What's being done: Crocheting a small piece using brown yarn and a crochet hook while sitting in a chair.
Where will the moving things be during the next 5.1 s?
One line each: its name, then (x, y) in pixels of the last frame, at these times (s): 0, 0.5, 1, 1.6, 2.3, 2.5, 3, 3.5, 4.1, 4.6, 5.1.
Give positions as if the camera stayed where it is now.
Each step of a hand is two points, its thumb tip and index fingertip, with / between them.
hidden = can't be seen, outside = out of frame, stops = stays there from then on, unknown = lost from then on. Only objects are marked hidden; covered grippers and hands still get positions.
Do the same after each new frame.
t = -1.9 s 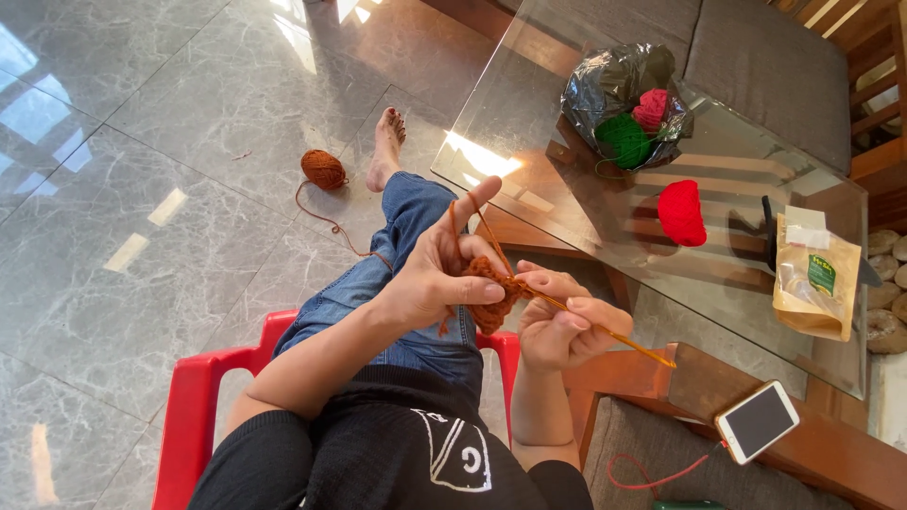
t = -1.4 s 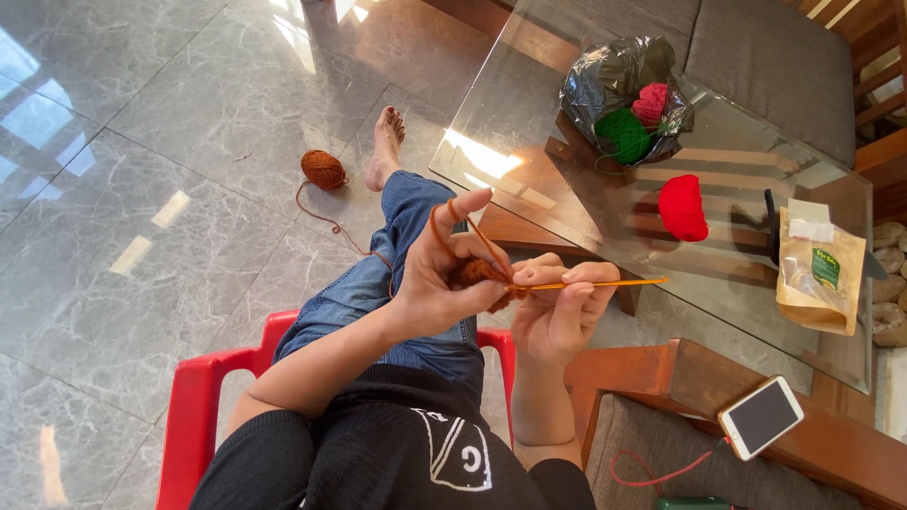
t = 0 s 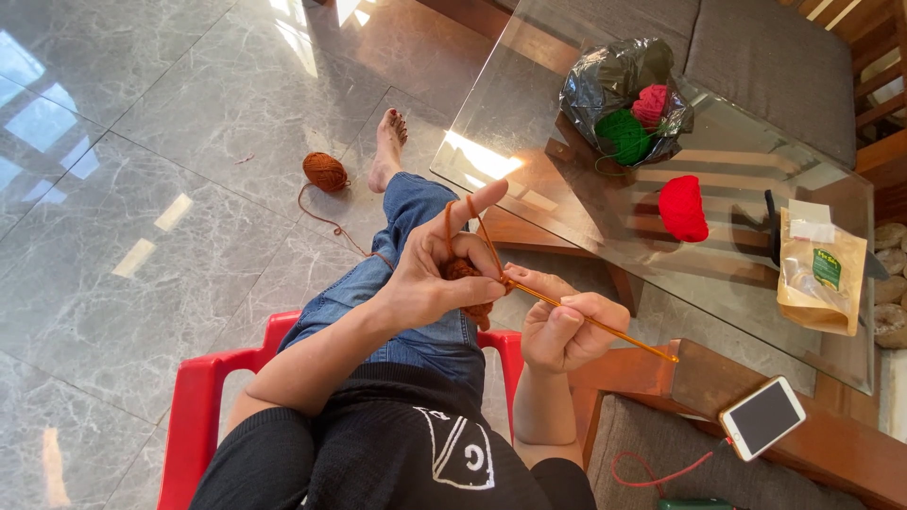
orange crochet hook: (590, 319) (583, 288) (566, 281) (577, 282) (595, 305) (598, 291) (588, 313) (574, 298) (590, 293) (583, 339) (531, 321)
small brown crocheted piece: (471, 289) (465, 303) (494, 279) (495, 281) (485, 291) (487, 290) (492, 275) (506, 293) (477, 286) (478, 280) (488, 287)
left hand: (505, 301)/(501, 185) (497, 323)/(535, 246) (516, 294)/(481, 189) (511, 306)/(490, 181) (503, 305)/(515, 210) (504, 315)/(496, 185) (519, 295)/(463, 175) (509, 308)/(493, 180) (496, 312)/(500, 201) (505, 294)/(503, 209) (503, 284)/(477, 175)
right hand: (573, 317)/(568, 308) (577, 292)/(566, 289) (563, 277)/(555, 273) (583, 288)/(567, 279) (579, 308)/(573, 298) (594, 297)/(585, 289) (566, 311)/(566, 298) (563, 302)/(560, 288) (588, 298)/(578, 289) (548, 332)/(554, 314) (515, 318)/(525, 315)

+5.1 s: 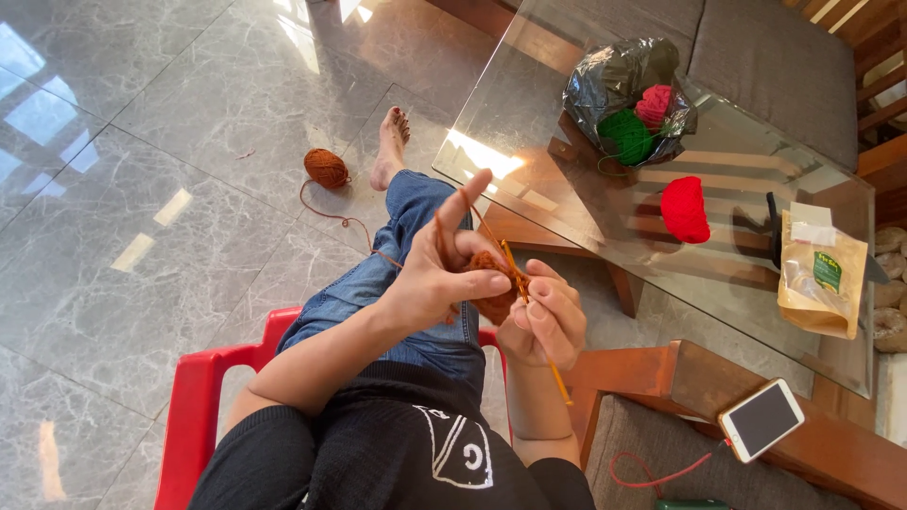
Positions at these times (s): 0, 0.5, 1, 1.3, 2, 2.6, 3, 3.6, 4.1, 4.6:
orange crochet hook: (536, 322) (599, 329) (568, 298) (548, 309) (594, 324) (590, 288) (612, 289) (599, 291) stops
small brown crocheted piece: (493, 286) (485, 288) (485, 277) (485, 282) (478, 288) (480, 286) (475, 269) stops
left hand: (508, 284)/(483, 174) (499, 302)/(501, 183) (523, 302)/(512, 198) (518, 288)/(503, 210) (507, 301)/(519, 207) (508, 305)/(530, 237) (505, 269)/(509, 223) (501, 265)/(507, 233) (508, 277)/(514, 249) (506, 273)/(509, 231)
right hand: (519, 318)/(529, 316) (590, 320)/(583, 318) (561, 297)/(568, 291) (524, 292)/(535, 288) (587, 328)/(581, 319) (591, 290)/(584, 287) (611, 288)/(603, 282) (585, 286)/(580, 276) stops

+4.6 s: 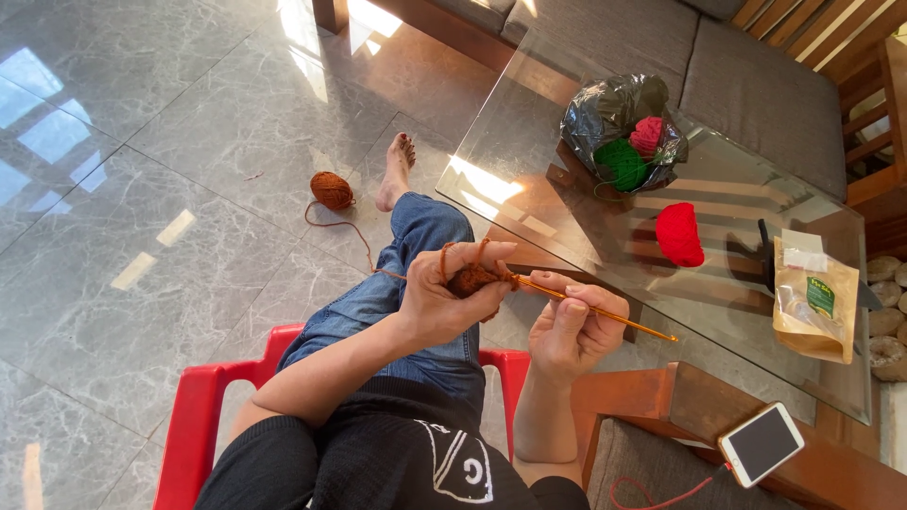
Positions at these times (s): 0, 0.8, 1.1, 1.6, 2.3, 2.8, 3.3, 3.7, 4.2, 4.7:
orange crochet hook: (594, 309) (573, 286) (559, 314) (569, 284) (585, 304) (558, 332) (559, 305) (572, 303) (581, 308) (585, 309)
small brown crocheted piece: (478, 280) (483, 285) (478, 274) (480, 292) (486, 299) (494, 281) (499, 275) (498, 277) stops
left hand: (507, 289)/(510, 248) (506, 287)/(500, 229) (500, 276)/(483, 218) (508, 299)/(510, 262) (496, 280)/(504, 266) (517, 286)/(514, 256) (521, 282)/(501, 207) (507, 275)/(499, 236) (504, 270)/(499, 253) (521, 281)/(518, 264)
right hand: (581, 302)/(576, 295) (571, 288)/(564, 279) (546, 304)/(552, 294) (583, 288)/(567, 281) (572, 300)/(565, 292) (539, 322)/(547, 311) (545, 298)/(550, 288) (566, 301)/(566, 291) (575, 307)/(573, 297) (576, 303)/(573, 297)

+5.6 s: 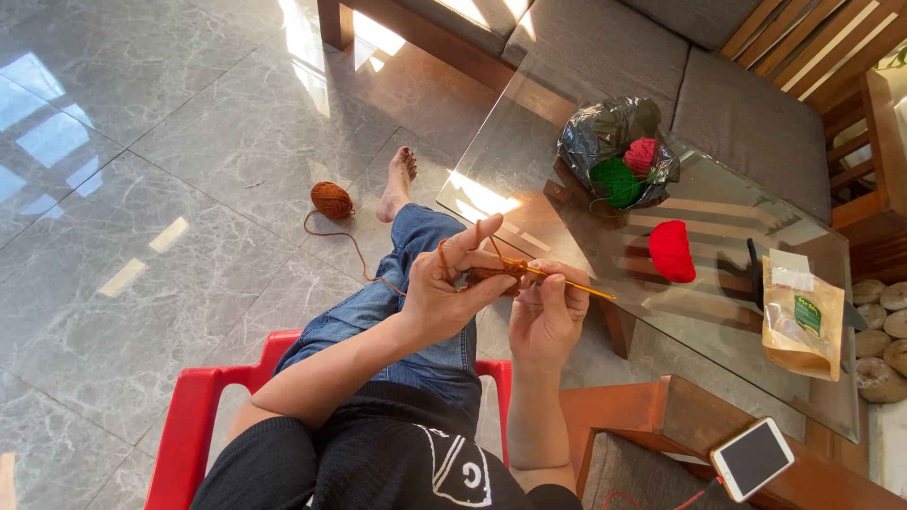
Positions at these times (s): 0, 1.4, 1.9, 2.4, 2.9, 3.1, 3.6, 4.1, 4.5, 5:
orange crochet hook: (558, 279) (570, 313) (578, 302) (581, 302) (567, 302) (562, 307) (540, 294) (570, 310) (581, 326) (576, 303)
small brown crocheted piece: (495, 278) (495, 285) (496, 290) (495, 292) (498, 284) (502, 290) (497, 287) (490, 308) (473, 303) (465, 312)
left hand: (512, 284)/(496, 216) (503, 268)/(500, 252) (505, 278)/(507, 267) (506, 282)/(506, 264) (516, 293)/(515, 249) (526, 298)/(516, 219) (527, 293)/(501, 203) (497, 309)/(495, 212) (492, 312)/(507, 218) (481, 323)/(523, 261)
right hand: (560, 277)/(551, 271) (557, 305)/(559, 295) (565, 296)/(564, 290) (571, 294)/(569, 287) (550, 293)/(552, 287) (537, 293)/(537, 285) (525, 293)/(530, 286) (561, 313)/(553, 304) (569, 326)/(562, 318) (573, 309)/(562, 304)

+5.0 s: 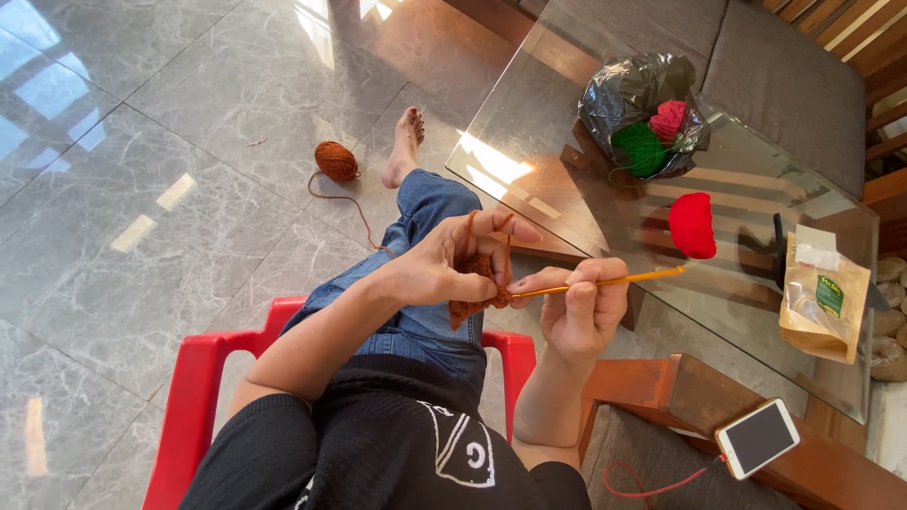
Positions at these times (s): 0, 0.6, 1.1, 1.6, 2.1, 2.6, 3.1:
orange crochet hook: (595, 283) (567, 276) (584, 300) (621, 302) (588, 302) (573, 314) (593, 268)
small brown crocheted piece: (475, 290) (501, 265) (523, 274) (556, 283) (535, 273) (539, 282) (529, 288)
left hand: (491, 303)/(540, 237) (532, 275)/(507, 187) (524, 274)/(475, 167) (519, 266)/(498, 265) (552, 293)/(533, 190) (549, 296)/(536, 203) (529, 297)/(543, 220)
right hand: (591, 290)/(579, 284) (559, 273)/(555, 264) (563, 278)/(564, 275) (634, 304)/(628, 297) (592, 314)/(597, 305) (557, 298)/(576, 307) (614, 268)/(591, 265)

